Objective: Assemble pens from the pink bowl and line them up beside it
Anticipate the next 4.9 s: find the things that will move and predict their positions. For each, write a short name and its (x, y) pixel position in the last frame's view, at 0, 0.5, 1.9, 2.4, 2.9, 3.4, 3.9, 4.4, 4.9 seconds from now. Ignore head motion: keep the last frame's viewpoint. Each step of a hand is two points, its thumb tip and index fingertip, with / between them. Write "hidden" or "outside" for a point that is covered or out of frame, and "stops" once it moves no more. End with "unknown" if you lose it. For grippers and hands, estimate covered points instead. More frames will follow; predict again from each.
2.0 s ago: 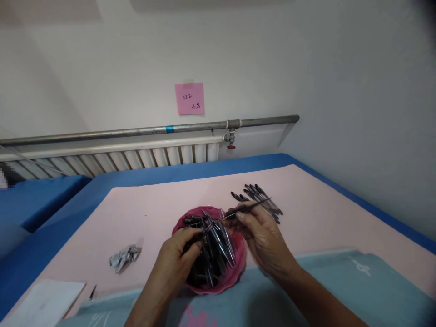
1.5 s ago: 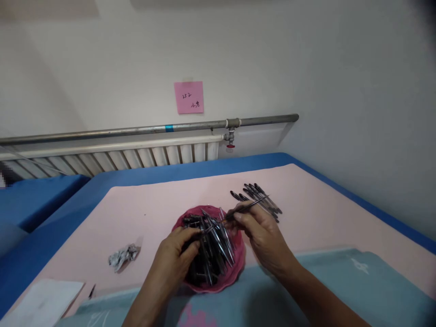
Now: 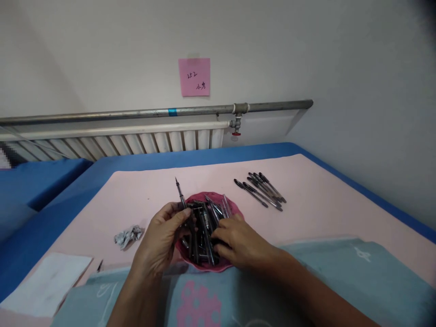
clear pen barrel: (185, 207) (186, 208) (216, 229) (203, 218) (203, 217) (204, 216) (203, 216) (191, 208) (189, 209)
black rubber pen grip: hidden (220, 216) (224, 213) (208, 201) (208, 201) (209, 201) (209, 202) (183, 191) (173, 199)
left hand: (193, 208)/(188, 209) (194, 208)/(192, 208) (218, 234)/(225, 226) (207, 220)/(212, 212) (207, 222)/(211, 212) (206, 222)/(210, 213) (206, 223)/(211, 215) (198, 210)/(198, 207) (201, 209)/(198, 206)
right hand: (218, 244)/(215, 246) (221, 219)/(216, 219) (225, 213)/(225, 216) (245, 202)/(238, 202) (235, 218)/(226, 217) (231, 209)/(225, 207) (232, 225)/(229, 220) (233, 211)/(225, 207) (219, 220)/(219, 215)

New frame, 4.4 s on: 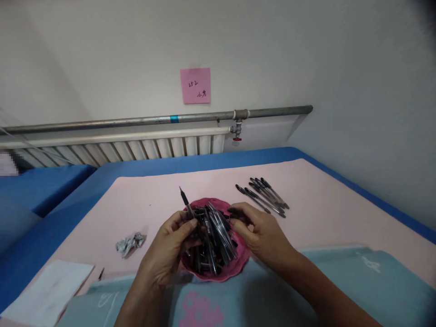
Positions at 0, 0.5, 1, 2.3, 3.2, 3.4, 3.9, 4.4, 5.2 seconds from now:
clear pen barrel: (192, 215) (190, 216) (192, 216) (196, 217) (163, 205) (165, 205) (170, 205) (173, 206) (178, 206)
black rubber pen grip: (185, 198) (174, 206) (175, 205) (181, 204) (157, 188) (160, 189) (167, 190) (172, 191) (177, 192)
left hand: (199, 217)/(199, 214) (202, 216)/(200, 213) (203, 216)/(200, 214) (204, 220)/(203, 219) (169, 206)/(169, 201) (172, 206)/(172, 201) (177, 208)/(178, 205) (180, 210)/(182, 204) (184, 212)/(188, 206)
right hand: (234, 218)/(226, 214) (221, 227)/(220, 222) (220, 232)/(217, 227) (216, 239)/(216, 241) (211, 249)/(201, 244) (203, 253)/(187, 246) (218, 239)/(212, 242) (218, 249)/(210, 248) (212, 257)/(207, 256)

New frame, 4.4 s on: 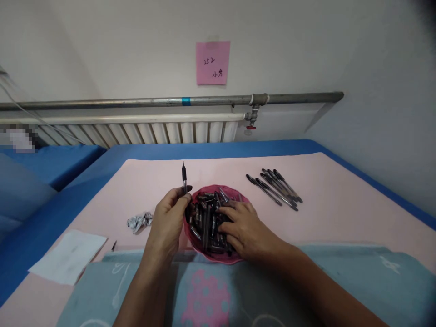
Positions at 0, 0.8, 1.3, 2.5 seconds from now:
clear pen barrel: (185, 189) (190, 189) (191, 189) (218, 206)
black rubber pen grip: (184, 174) (190, 175) (191, 176) (218, 191)
left hand: (192, 193)/(194, 188) (196, 196)/(200, 190) (197, 196)/(200, 191) (223, 210)/(223, 208)
right hand: (227, 235)/(219, 233) (220, 241)/(215, 240) (222, 241)/(214, 240) (235, 219)/(225, 219)

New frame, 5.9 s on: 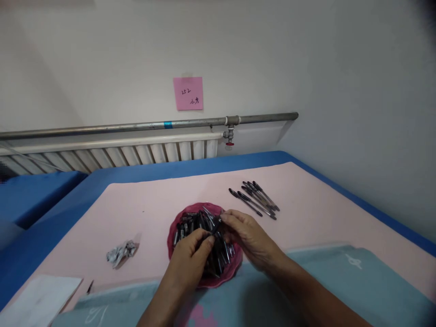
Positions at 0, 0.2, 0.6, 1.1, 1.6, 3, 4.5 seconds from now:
clear pen barrel: (208, 236) (207, 236) (208, 235) (183, 225) (168, 221) (175, 223) (206, 228)
black rubber pen grip: (215, 229) (214, 228) (213, 227) (190, 213) (175, 210) (183, 213) hidden
clear and black pen cap: hidden hidden hidden hidden hidden (205, 256) (220, 208)
left hand: (215, 236)/(217, 246) (213, 235)/(215, 246) (211, 235)/(214, 242) (188, 223)/(191, 229) (174, 219)/(178, 226) (181, 222)/(183, 230) (205, 235)/(208, 242)
right hand: (220, 216)/(220, 221) (219, 217)/(221, 222) (220, 217)/(222, 223) (215, 253)/(206, 253) (202, 256)/(185, 250) (198, 261)/(193, 260) (218, 215)/(217, 214)

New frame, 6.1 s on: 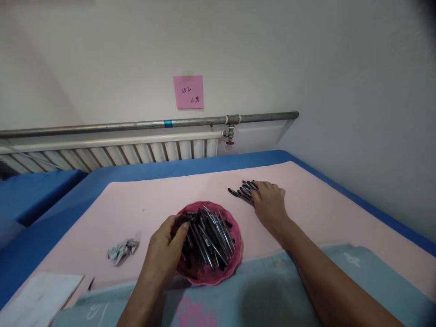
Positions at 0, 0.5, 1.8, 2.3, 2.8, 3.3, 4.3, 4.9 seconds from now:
clear pen barrel: hidden hidden hidden (200, 246) (218, 235) (219, 231) (224, 222) (219, 227)
left hand: (187, 222)/(190, 221) (181, 224)/(184, 226) (184, 235)/(182, 231) (185, 236)/(183, 234) (192, 237)/(189, 236) (196, 252)/(195, 252) (199, 252)/(195, 254) (187, 226)/(187, 235)
right hand: (254, 189)/(250, 186) (217, 239)/(212, 234) (216, 241)/(212, 242) (207, 255)/(206, 248) (215, 236)/(213, 239) (215, 233)/(214, 235) (219, 224)/(216, 224) (215, 229)/(211, 231)

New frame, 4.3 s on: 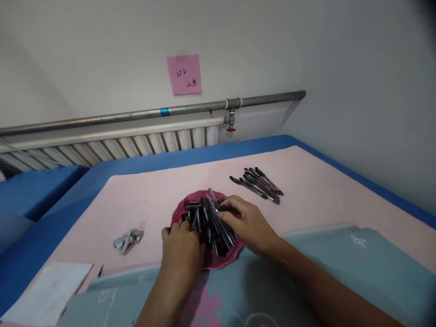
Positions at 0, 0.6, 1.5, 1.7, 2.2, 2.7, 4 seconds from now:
thin black ink refill: hidden (176, 196) (161, 199) (170, 199) (177, 197) (152, 181) hidden
clear pen barrel: (226, 210) (221, 215) (201, 222) (199, 221) (193, 210) (170, 200) (219, 226)
black rubber pen grip: hidden hidden hidden hidden hidden (236, 214) (231, 196)
left hand: (202, 239)/(199, 241) (189, 215)/(190, 223) (181, 206)/(183, 207) (189, 211)/(194, 214) (196, 210)/(201, 203) (173, 199)/(173, 189) (221, 232)/(228, 225)
right hand: (221, 212)/(218, 212) (217, 217)/(213, 219) (212, 230)/(207, 234) (211, 230)/(207, 233) (215, 215)/(209, 214) (239, 218)/(233, 219) (236, 194)/(238, 191)

